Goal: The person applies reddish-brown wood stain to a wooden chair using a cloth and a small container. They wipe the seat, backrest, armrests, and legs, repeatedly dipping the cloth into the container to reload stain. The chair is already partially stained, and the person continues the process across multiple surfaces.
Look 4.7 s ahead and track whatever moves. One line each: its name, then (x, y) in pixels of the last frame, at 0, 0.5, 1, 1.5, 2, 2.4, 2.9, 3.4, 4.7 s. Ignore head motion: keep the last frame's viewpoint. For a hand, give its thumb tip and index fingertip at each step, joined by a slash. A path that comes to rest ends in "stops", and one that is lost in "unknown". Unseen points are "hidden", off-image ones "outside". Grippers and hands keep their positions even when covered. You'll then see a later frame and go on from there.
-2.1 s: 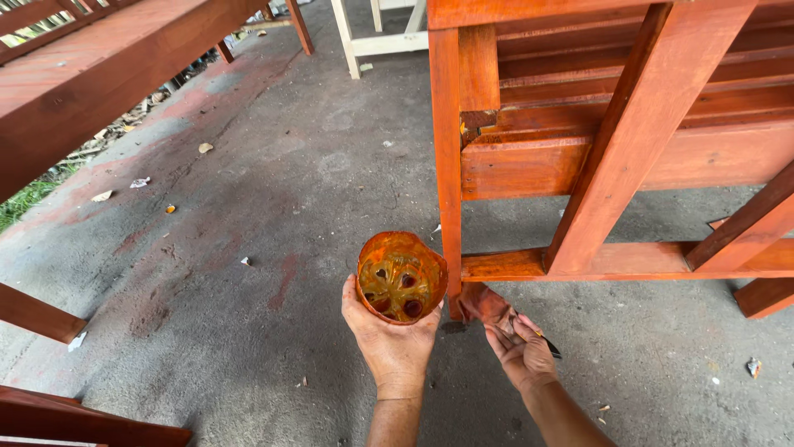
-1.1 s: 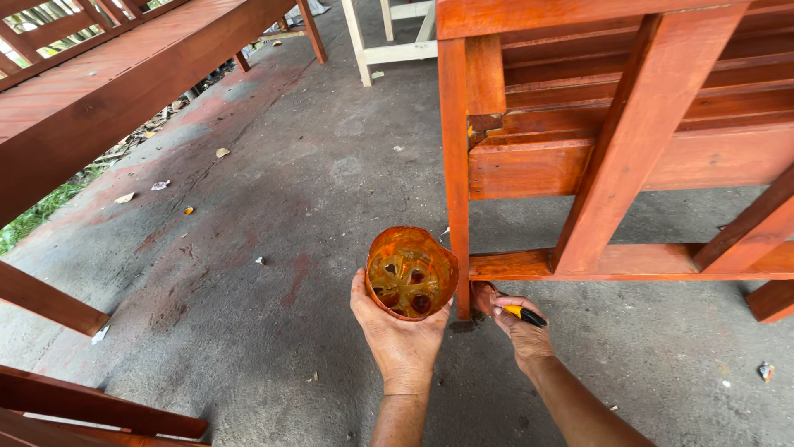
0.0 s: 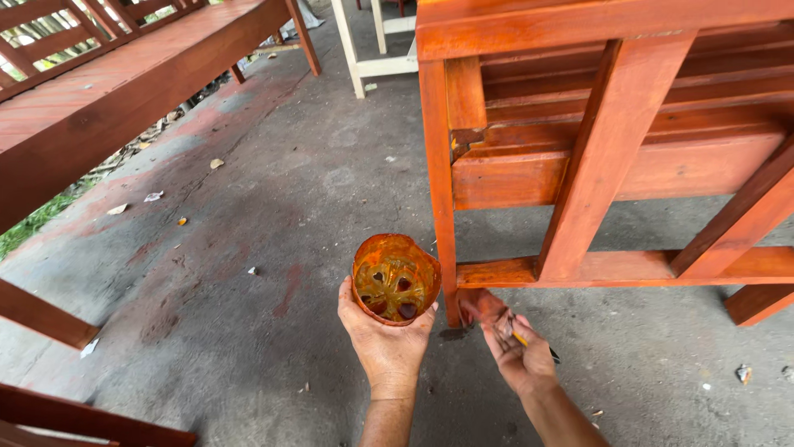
orange-stained plastic container: (396, 279) (400, 272) (406, 266) (409, 264) (430, 257) (456, 250) (485, 240) (487, 241) (485, 211)
paintbrush with yellow and black handle: (504, 323) (502, 274) (514, 236) (510, 244) (563, 296) (601, 249) (643, 201) (576, 272) (600, 230)
left hand: (434, 301)/(348, 278) (441, 294)/(353, 273) (447, 289)/(354, 266) (451, 286)/(356, 264) (474, 282)/(378, 256) (501, 276)/(404, 246) (530, 266)/(431, 237) (529, 267)/(432, 241) (542, 238)/(432, 211)
right hand: (510, 308)/(508, 303) (498, 270)/(497, 268) (521, 231)/(525, 226) (530, 241)/(529, 240) (571, 318)/(563, 309) (610, 267)/(599, 265) (649, 245)/(646, 239) (606, 300)/(581, 287) (615, 257)/(605, 260)

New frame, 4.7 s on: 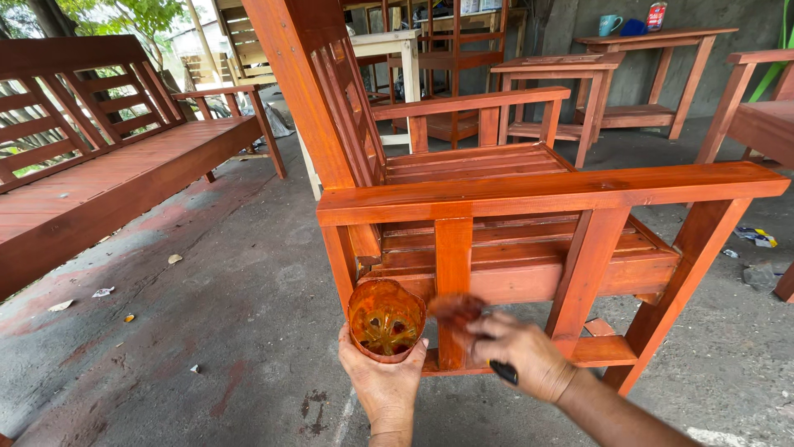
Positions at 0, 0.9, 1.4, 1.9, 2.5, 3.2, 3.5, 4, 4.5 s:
orange-stained plastic container: (386, 320) (393, 313) (375, 319) (372, 317) (476, 279) (537, 270) (519, 274) (501, 276) (510, 277)
paintbrush with yellow and black handle: (474, 333) (501, 271) (446, 266) (380, 226) (652, 222) outside (732, 221) (673, 224) (675, 241)
left hand: (427, 341)/(346, 321) (430, 337)/(350, 314) (413, 339)/(330, 320) (409, 337)/(325, 321) (514, 304)/(428, 271) (574, 303)/(490, 258) (556, 304)/(467, 265) (540, 307)/(451, 268) (550, 309)/(459, 269)
right hand: (486, 354)/(477, 357) (508, 287)/(500, 283) (442, 287)/(429, 277) (371, 235)/(371, 226) (643, 233)/(655, 227) outside (714, 230)/(724, 230) (665, 232)/(675, 230) (673, 268)/(672, 258)

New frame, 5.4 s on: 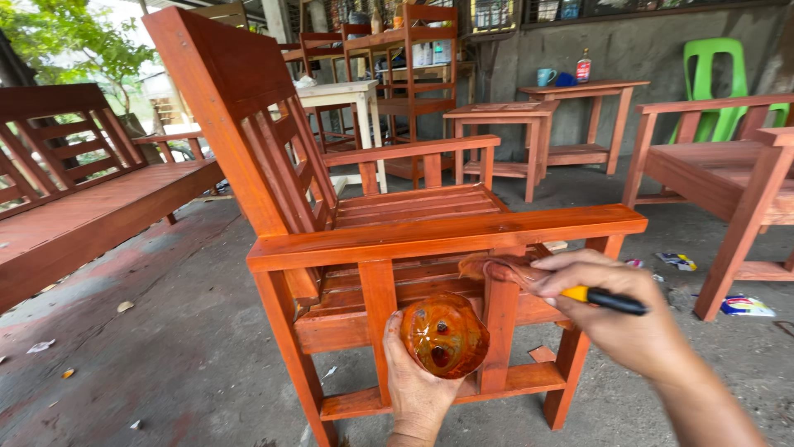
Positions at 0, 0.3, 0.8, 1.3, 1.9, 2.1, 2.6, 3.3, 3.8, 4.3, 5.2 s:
orange-stained plastic container: (443, 335) (447, 351) (436, 341) (446, 318) (458, 325) (449, 326) (433, 331) (321, 349) (270, 367) (316, 350) (426, 325)
paintbrush with yellow and black handle: (546, 284) (498, 351) (462, 371) (527, 293) (610, 263) (644, 262) (642, 258) (394, 281) (288, 274) (375, 215) (621, 194)
left hand: (476, 359)/(395, 309) (479, 379)/(402, 320) (466, 375)/(397, 319) (478, 354)/(412, 315) (488, 362)/(419, 316) (478, 362)/(411, 319) (465, 365)/(397, 320) (359, 373)/(282, 344) (312, 383)/(228, 361) (356, 370)/(280, 339) (461, 354)/(385, 308)
right hand: (553, 300)/(544, 292) (509, 369)/(495, 361) (471, 394)/(455, 383) (529, 302)/(532, 291) (610, 268)/(618, 262) (644, 263)/(653, 260) (631, 255)/(642, 260) (385, 296)/(388, 288) (287, 269)/(293, 264) (380, 197)/(380, 200) (625, 175)/(629, 177)

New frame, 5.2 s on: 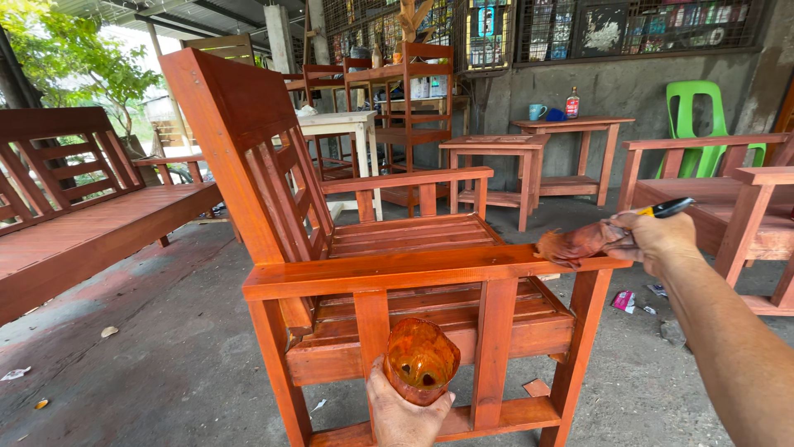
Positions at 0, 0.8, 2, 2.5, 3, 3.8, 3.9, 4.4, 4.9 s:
orange-stained plastic container: (421, 360) (394, 363) (271, 401) (312, 385) (331, 405) (346, 403) (345, 403) (344, 399) (352, 405)
paintbrush with yellow and black handle: (610, 231) (566, 213) (265, 321) (415, 349) (404, 438) (426, 388) (426, 380) (430, 361) (443, 359)
left hand: (455, 391)/(379, 342) (431, 389)/(350, 350) (314, 419)/(231, 391) (351, 410)/(275, 387) (369, 427)/(295, 410) (385, 419)/(306, 406) (384, 422)/(308, 405) (380, 421)/(304, 403) (389, 424)/(309, 403)
right hand: (614, 213)/(618, 215) (553, 222)/(565, 215) (268, 339)/(258, 326) (419, 369)/(416, 367) outside (417, 396)/(423, 389) (419, 386)/(421, 379) (419, 371)/(421, 363) (438, 371)/(444, 364)

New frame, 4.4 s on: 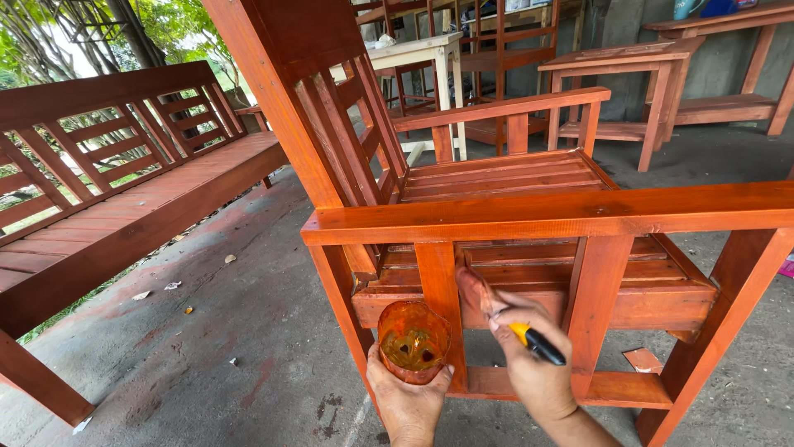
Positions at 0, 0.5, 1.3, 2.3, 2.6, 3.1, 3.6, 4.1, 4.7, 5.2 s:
orange-stained plastic container: (413, 341) (421, 348) (418, 367) (439, 395) (444, 408) (444, 405) (444, 399) (429, 394) (437, 392) (439, 382)
paintbrush with yellow and black handle: (506, 315) (523, 315) (525, 343) (518, 408) (547, 401) (452, 431) (528, 399) (531, 373) (537, 338) (531, 375)
left hand: (450, 368)/(374, 340) (459, 372)/(379, 341) (448, 398)/(380, 355) (463, 425)/(397, 367) (461, 432)/(401, 371) (466, 440)/(415, 373) (465, 434)/(404, 371) (450, 427)/(389, 369) (460, 423)/(399, 367) (463, 414)/(399, 361)
right hand: (493, 325)/(495, 317) (516, 327)/(524, 320) (517, 346)/(523, 338) (507, 404)/(512, 394) (539, 417)/(537, 412) outside (537, 407)/(544, 399) (530, 375)/(541, 371) (542, 341)/(553, 340) (531, 377)/(538, 371)

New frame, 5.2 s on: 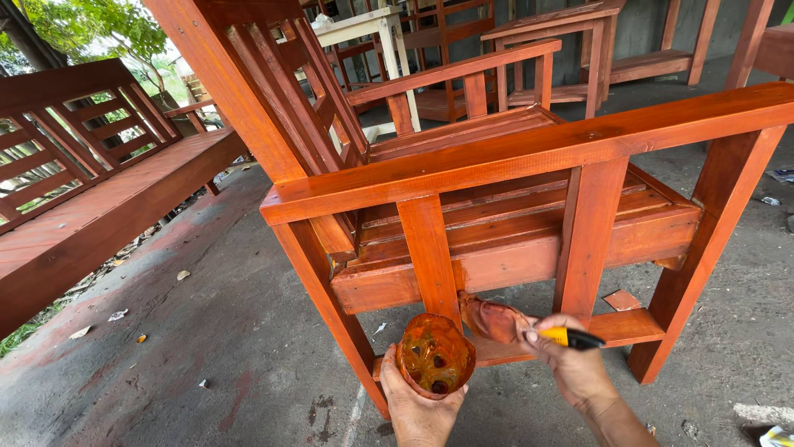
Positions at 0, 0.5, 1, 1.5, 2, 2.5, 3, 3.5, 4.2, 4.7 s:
orange-stained plastic container: (435, 355) (433, 348) (420, 348) (412, 351) (418, 348) (416, 346) (413, 346) (415, 349) (404, 345) (408, 350)
paintbrush with yellow and black handle: (527, 329) (526, 221) (520, 327) (520, 353) (527, 367) (506, 337) (540, 333) (496, 359) (550, 345) (509, 349)
left hand: (465, 383)/(390, 341) (464, 376)/(386, 336) (455, 376)/(378, 340) (448, 376)/(370, 343) (453, 373)/(374, 342) (452, 369)/(377, 340) (450, 371)/(374, 341) (452, 370)/(378, 343) (441, 368)/(362, 342) (443, 373)/(366, 348)
right hand: (527, 331)/(534, 323) (520, 230)/(531, 223) (522, 326)/(532, 325) (516, 345)/(519, 339) (520, 361)/(525, 355) (493, 335)/(502, 335) (541, 349)/(535, 340) (484, 360)/(487, 356) (552, 355)/(551, 352) (496, 337)/(502, 332)

